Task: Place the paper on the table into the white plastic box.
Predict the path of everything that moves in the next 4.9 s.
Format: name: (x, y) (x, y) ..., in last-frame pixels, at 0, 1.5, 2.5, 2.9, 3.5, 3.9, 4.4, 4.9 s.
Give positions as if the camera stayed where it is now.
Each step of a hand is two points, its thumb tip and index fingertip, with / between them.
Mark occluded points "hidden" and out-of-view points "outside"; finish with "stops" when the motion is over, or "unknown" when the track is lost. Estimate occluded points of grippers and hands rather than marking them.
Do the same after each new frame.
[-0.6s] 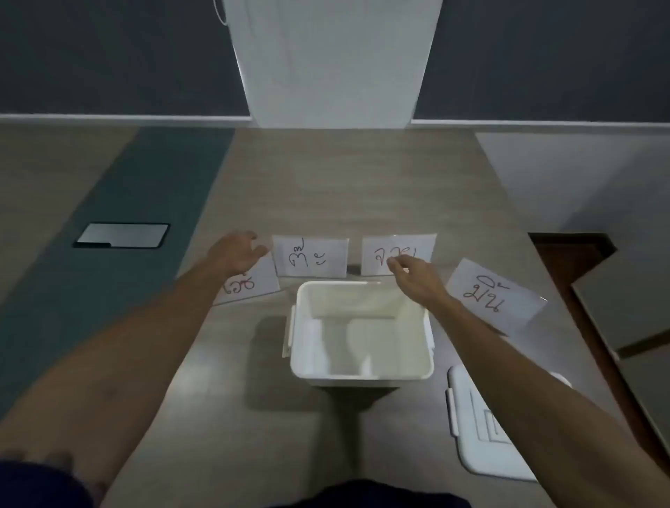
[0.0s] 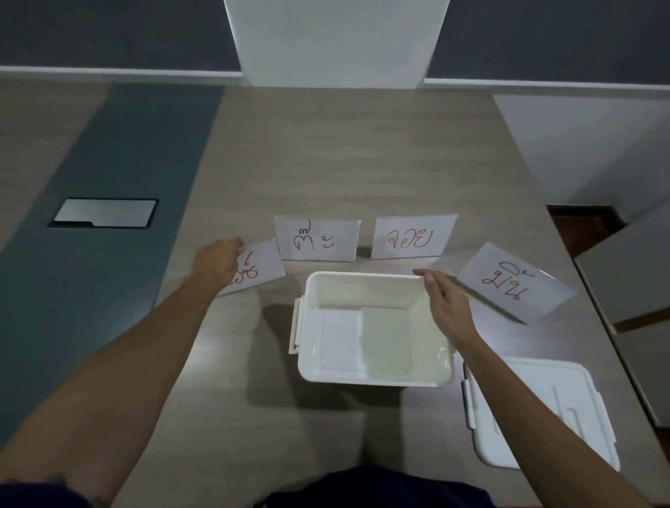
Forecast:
white paper name card with dark writing: (317, 239) (317, 239) (389, 279) (370, 362) hidden hidden hidden hidden
white paper name card with red writing: (412, 237) (412, 237) (412, 237) (412, 237) (414, 236) (407, 243) (372, 294) (369, 337)
white plastic box: (376, 329) (366, 329) (367, 321) (365, 317) (371, 313) (376, 311) (380, 304) (382, 302)
left hand: (234, 250)/(236, 253) (362, 256)/(364, 259) (371, 263)/(382, 256) (384, 342)/(367, 363) (312, 288)/(302, 267) (312, 283)/(308, 261) (315, 278)/(313, 258) (318, 277)/(316, 257)
right hand: (428, 278)/(416, 274) (425, 273)/(416, 285) (424, 266)/(415, 276) (427, 264)/(417, 278) (422, 235)/(423, 224) (415, 229)/(411, 224) (393, 284)/(385, 275) (375, 307)/(376, 319)

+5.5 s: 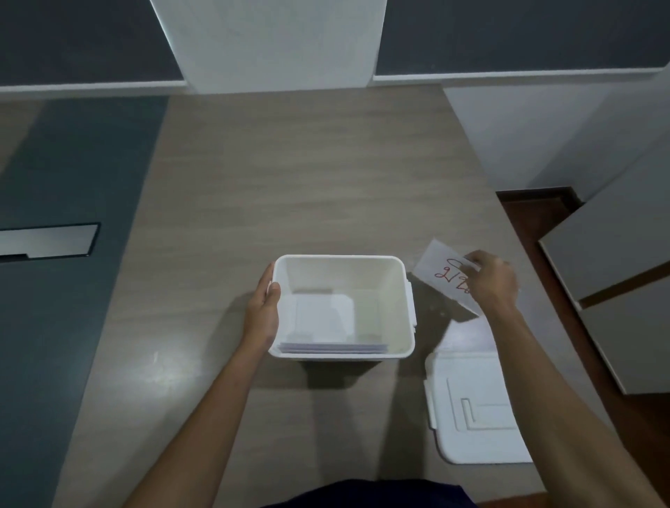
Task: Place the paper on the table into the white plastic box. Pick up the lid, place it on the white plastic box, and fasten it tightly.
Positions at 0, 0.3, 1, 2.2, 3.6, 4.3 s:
white paper name card with red writing: (459, 278) (415, 211) (329, 343) hidden hidden hidden
white plastic box: (342, 307) (342, 306) (343, 307) (340, 328) stops
white plastic lid: (496, 406) (496, 406) (496, 406) (500, 410) (335, 305) (340, 294)
left hand: (275, 285)/(274, 265) (274, 284)/(273, 264) (274, 284)/(277, 267) (459, 402)/(424, 383) (299, 302)/(261, 282) (304, 292)/(278, 284)
right hand: (468, 268)/(470, 260) (439, 208)/(445, 198) (321, 330)/(347, 353) (521, 412)/(562, 398) (373, 293)/(406, 284) (381, 283)/(404, 279)

